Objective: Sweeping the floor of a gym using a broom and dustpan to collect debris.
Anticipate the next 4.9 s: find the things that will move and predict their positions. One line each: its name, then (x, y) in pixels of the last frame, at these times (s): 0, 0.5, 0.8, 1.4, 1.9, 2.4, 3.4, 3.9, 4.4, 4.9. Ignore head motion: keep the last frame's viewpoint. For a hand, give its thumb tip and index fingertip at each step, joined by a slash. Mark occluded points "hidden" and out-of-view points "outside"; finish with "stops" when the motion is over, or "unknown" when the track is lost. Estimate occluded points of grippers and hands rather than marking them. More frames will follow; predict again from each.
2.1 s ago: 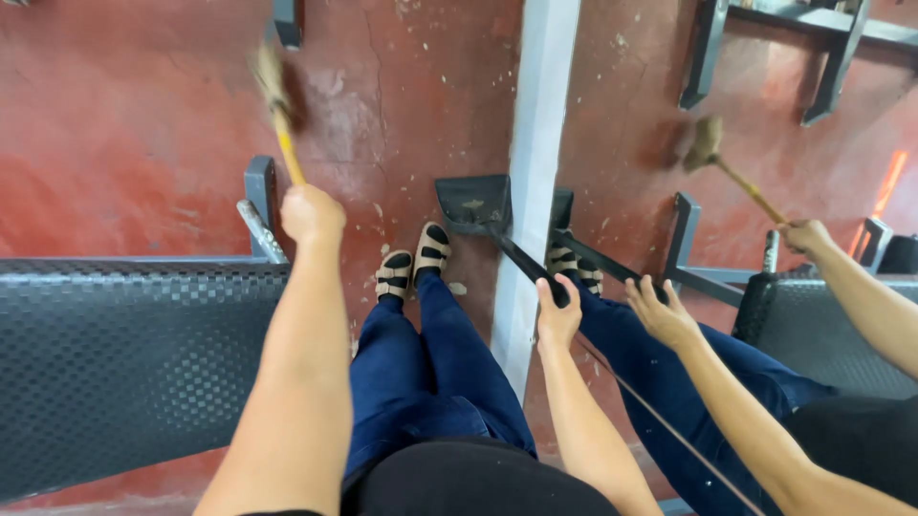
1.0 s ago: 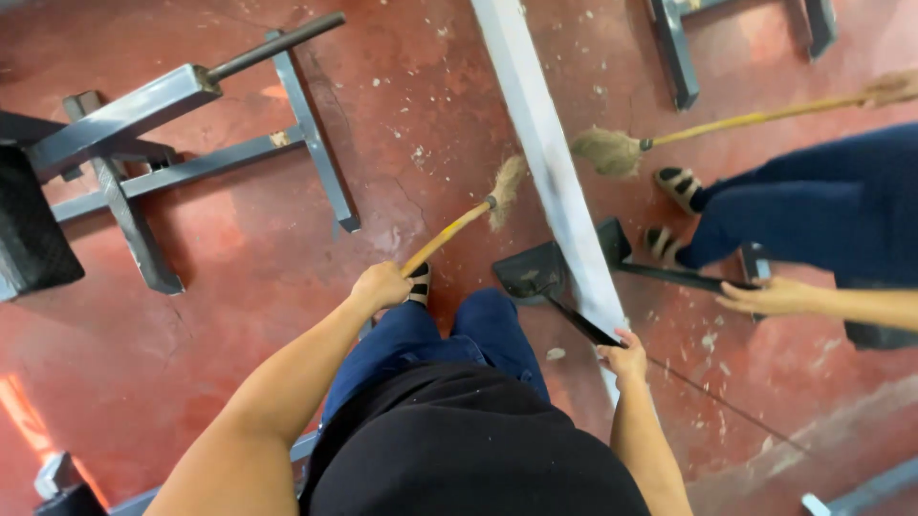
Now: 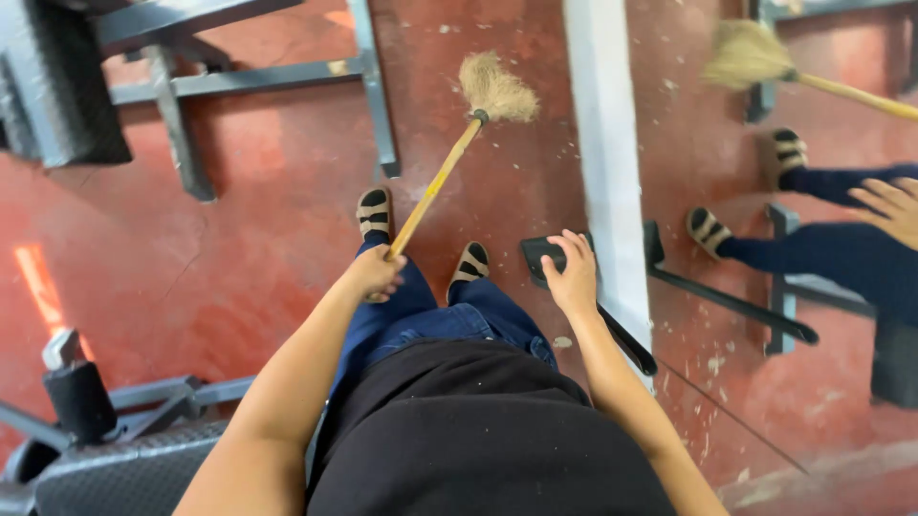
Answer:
straw broom with yellow wooden handle: (450, 162) (242, 150) (197, 167) (180, 150) (207, 159) (191, 157) outside outside outside outside
left hand: (402, 259)/(394, 254) (269, 228)/(265, 234) (231, 202)/(232, 207) (180, 227)/(186, 238) (191, 241)/(197, 251) (190, 233)/(196, 242) (167, 83)/(173, 47) outside outside outside
right hand: (544, 260)/(551, 241) (352, 195)/(349, 170) (309, 197)/(309, 180) (324, 182)/(330, 172) (334, 193)/(338, 182) (340, 194)/(343, 185) (315, 25)/(314, 8) outside (343, 26)/(352, 33) (334, 4)/(345, 22)

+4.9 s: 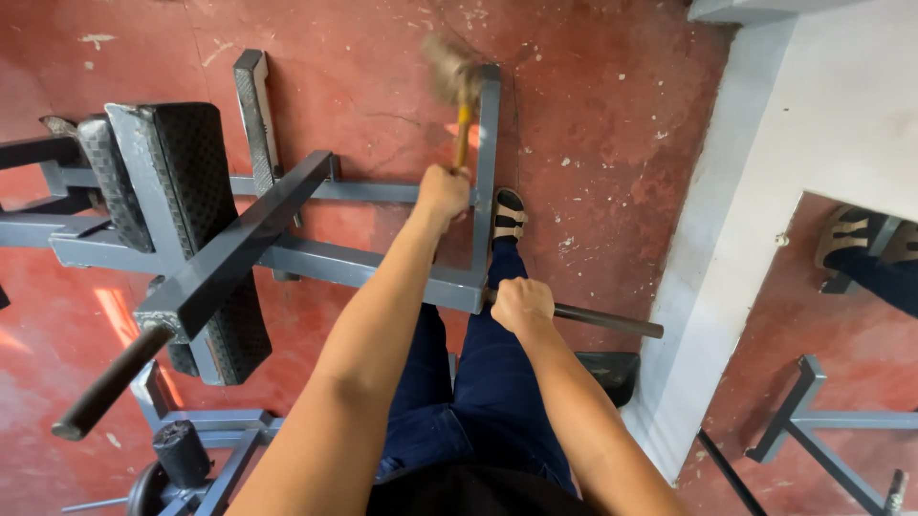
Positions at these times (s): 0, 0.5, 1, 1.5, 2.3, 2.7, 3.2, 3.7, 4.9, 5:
straw broom with yellow wooden handle: (463, 112) (343, 120) (310, 94) (324, 88) (412, 38) (568, 99) (661, 152) (732, 166) (768, 361) (785, 401)
left hand: (462, 169)/(465, 184) (371, 204)/(360, 197) (338, 174)/(329, 170) (343, 177)/(325, 169) (439, 134)/(411, 116) (482, 171)/(482, 156) (605, 203)/(588, 198) (663, 185)/(705, 167) (675, 379)/(663, 369) (672, 421)/(666, 413)
right hand: (509, 301)/(512, 306) (508, 303)/(512, 308) (505, 301)/(501, 297) (402, 253)/(412, 244) (455, 113)/(458, 126) (589, 178)/(588, 178) (633, 273)/(632, 272) (626, 274)/(625, 277) (595, 430)/(593, 429) (621, 446)/(598, 446)

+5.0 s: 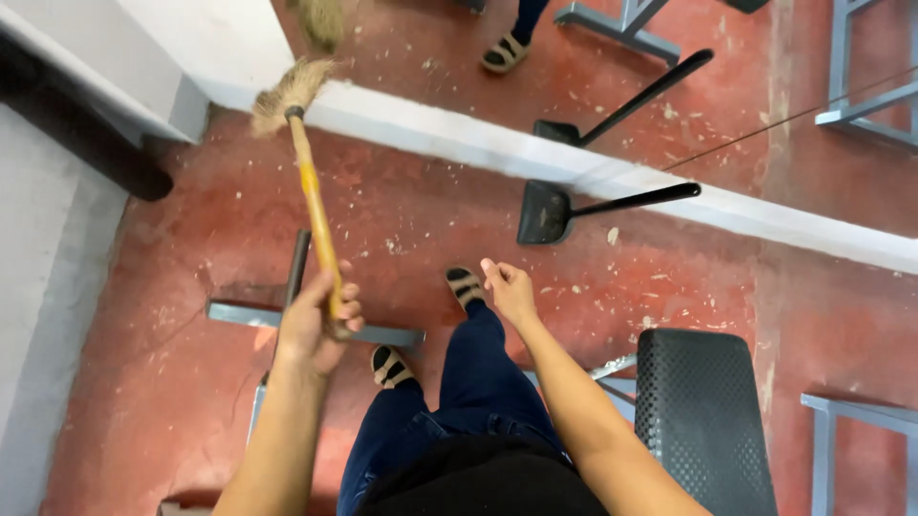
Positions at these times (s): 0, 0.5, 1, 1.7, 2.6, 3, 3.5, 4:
straw broom with yellow wooden handle: (307, 175) (484, 239) (587, 201) (586, 192) (523, 196) (350, 241) (453, 249) (337, 230)
black long-handled dustpan: (577, 214) (577, 214) (577, 214) (572, 214) (535, 228) (542, 226) (543, 234) (543, 235)
left hand: (326, 269)/(341, 265) (508, 273)/(506, 280) (595, 214)/(605, 227) (608, 210)/(612, 219) (520, 266)/(519, 272) (376, 299)/(378, 316) (481, 304)/(460, 302) (359, 273)/(353, 279)
right hand: (486, 263)/(487, 284) (560, 216)/(563, 221) (667, 185)/(708, 191) (638, 208)/(651, 182) (600, 207)/(609, 193) (619, 206)/(634, 195) (600, 215)/(617, 202) (596, 213)/(613, 202)

